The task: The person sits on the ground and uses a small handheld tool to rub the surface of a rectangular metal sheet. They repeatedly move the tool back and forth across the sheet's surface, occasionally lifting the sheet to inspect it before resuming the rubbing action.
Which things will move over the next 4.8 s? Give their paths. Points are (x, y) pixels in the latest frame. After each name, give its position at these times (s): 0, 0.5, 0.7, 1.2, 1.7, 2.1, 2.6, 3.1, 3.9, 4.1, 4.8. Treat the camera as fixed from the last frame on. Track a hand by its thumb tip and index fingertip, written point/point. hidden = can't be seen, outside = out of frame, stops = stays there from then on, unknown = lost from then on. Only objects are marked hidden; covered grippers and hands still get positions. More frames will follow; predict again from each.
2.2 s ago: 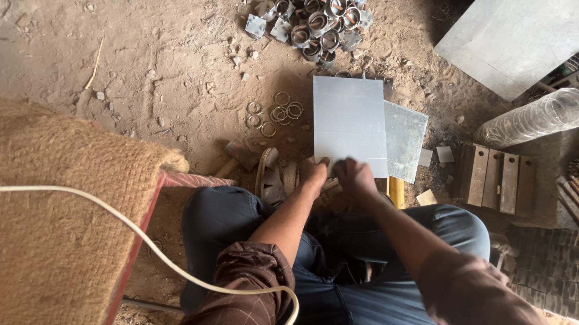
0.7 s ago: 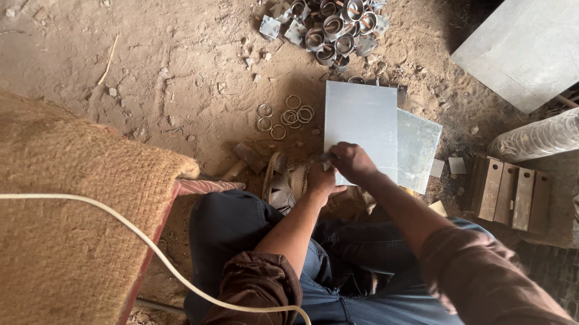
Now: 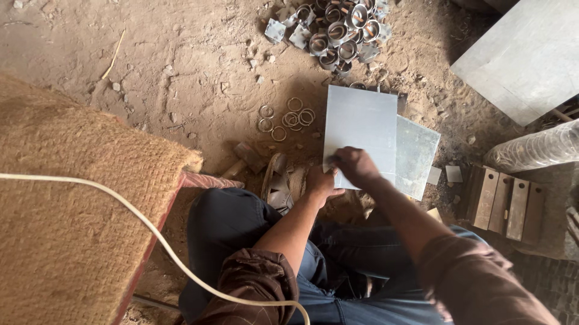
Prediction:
rectangular grey metal sheet: (360, 138) (362, 138) (361, 139) (361, 139) (362, 139) (361, 138) (359, 140) (360, 142) (361, 147) (365, 144) (357, 153)
small dark handheld scribing tool: (331, 161) (327, 160) (331, 161) (346, 162) (323, 157) (323, 157) (373, 170) (353, 200) (367, 191) (364, 193) (409, 182)
small square metal template: hidden hidden hidden (333, 178) (332, 177) (331, 176) (329, 175) (313, 165) (324, 143) (327, 128) (315, 177)
left hand: (336, 167)/(338, 167) (336, 168)/(336, 165) (338, 170)/(337, 166) (337, 169)/(337, 169) (335, 167)/(332, 164) (334, 167)/(331, 163) (333, 167)/(331, 167) (327, 171)/(312, 163) (336, 143)/(324, 138) (334, 131)/(325, 120) (318, 166)/(312, 166)
right hand: (333, 160)/(333, 160) (329, 161)/(330, 161) (333, 163)/(331, 161) (345, 163)/(343, 161) (324, 161)/(326, 158) (324, 158)/(327, 158) (368, 175)/(375, 172) (352, 210)/(346, 199) (370, 188)/(360, 187) (366, 190)/(358, 186) (415, 177)/(409, 173)

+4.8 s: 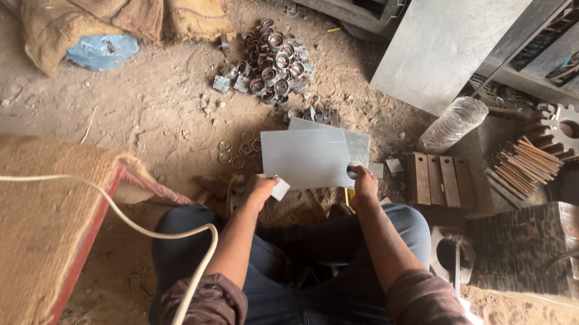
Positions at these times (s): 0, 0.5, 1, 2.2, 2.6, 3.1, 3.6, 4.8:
small dark handheld scribing tool: (353, 172) (309, 202) stops
right hand: (355, 166)/(352, 165) (306, 207)/(305, 200) (310, 202)/(308, 199) stops

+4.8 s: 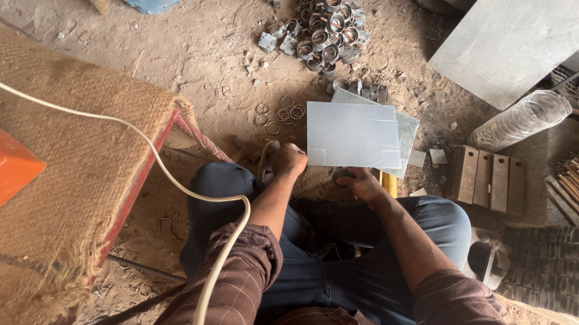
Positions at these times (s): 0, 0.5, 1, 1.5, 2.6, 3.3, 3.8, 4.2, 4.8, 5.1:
small dark handheld scribing tool: (341, 177) (340, 178) (340, 177) (339, 177) (346, 165) (345, 163) (334, 146) (334, 143) (336, 153) (335, 142)
left hand: (305, 156)/(301, 155) (306, 170)/(303, 162) (312, 169)/(304, 161) (311, 168)/(304, 162) (309, 143)/(302, 146) (320, 153)/(321, 156) (323, 153)/(324, 155) stops
right hand: (339, 179)/(338, 177) (338, 181)/(337, 179) (337, 181)/(336, 178) (337, 180)/(338, 178) (346, 167)/(345, 165) (340, 165)/(348, 167) (330, 146)/(338, 147) (332, 144)/(338, 147) (332, 151)/(340, 154) (331, 142)/(340, 144)

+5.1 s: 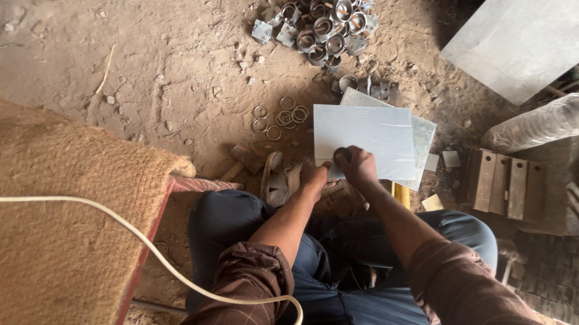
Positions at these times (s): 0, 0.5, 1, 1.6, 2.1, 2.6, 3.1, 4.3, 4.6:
small dark handheld scribing tool: (341, 155) (342, 163) (342, 178) (341, 155) (343, 150) (318, 152) (314, 155) (337, 154) (317, 155)
right hand: (337, 155)/(347, 157) (338, 161)/(346, 165) (337, 180)/(343, 182) (338, 155)/(348, 160) (339, 151)/(345, 150) (318, 156)/(319, 153) (314, 155)/(317, 153) (332, 157)/(332, 156) (315, 156)/(316, 154)

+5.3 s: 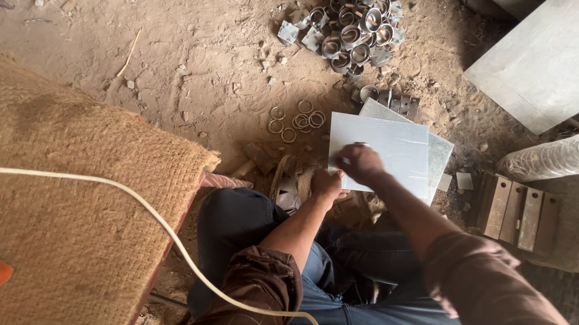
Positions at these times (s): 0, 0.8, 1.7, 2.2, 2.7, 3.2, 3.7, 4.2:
rectangular grey metal sheet: (379, 154) (378, 157) (367, 149) (370, 155) (367, 156) (372, 157) stops
small dark handheld scribing tool: (341, 162) hidden (404, 188) (367, 199) (386, 192) (453, 189) (415, 204) (410, 210)
small square metal template: hidden (336, 177) (337, 206) (323, 166) (321, 182) (314, 182) (315, 176) (324, 177)
left hand: (341, 170)/(338, 173) (347, 175)/(329, 165) (348, 200)/(340, 190) (332, 161)/(322, 159) (330, 179)/(320, 174) (322, 178)/(315, 175) (316, 174)/(306, 160) (322, 179)/(313, 176)
right hand: (331, 161)/(334, 160) (361, 202)/(358, 195) (406, 186)/(405, 179) (369, 200)/(363, 195) (386, 190)/(381, 187) (452, 186)/(445, 183) (422, 198)/(414, 192) (416, 201)/(408, 195)

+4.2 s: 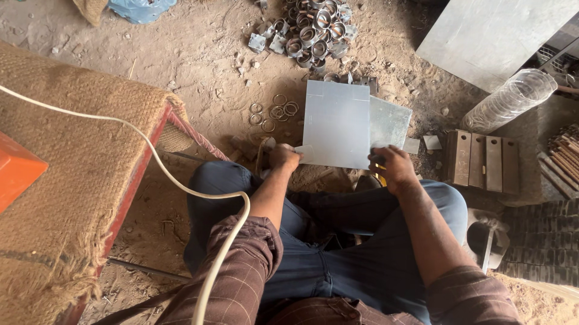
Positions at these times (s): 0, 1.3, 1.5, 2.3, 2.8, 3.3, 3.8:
small dark handheld scribing tool: (376, 160) (345, 180) stops
left hand: (303, 155)/(295, 154) (304, 155)/(300, 149) (305, 154)/(301, 148) (303, 156)/(300, 152) (305, 154)/(302, 150) (304, 153)/(302, 152) (311, 165)/(305, 137)
right hand: (379, 150)/(373, 148) (341, 186)/(345, 177) (341, 184)/(344, 175) stops

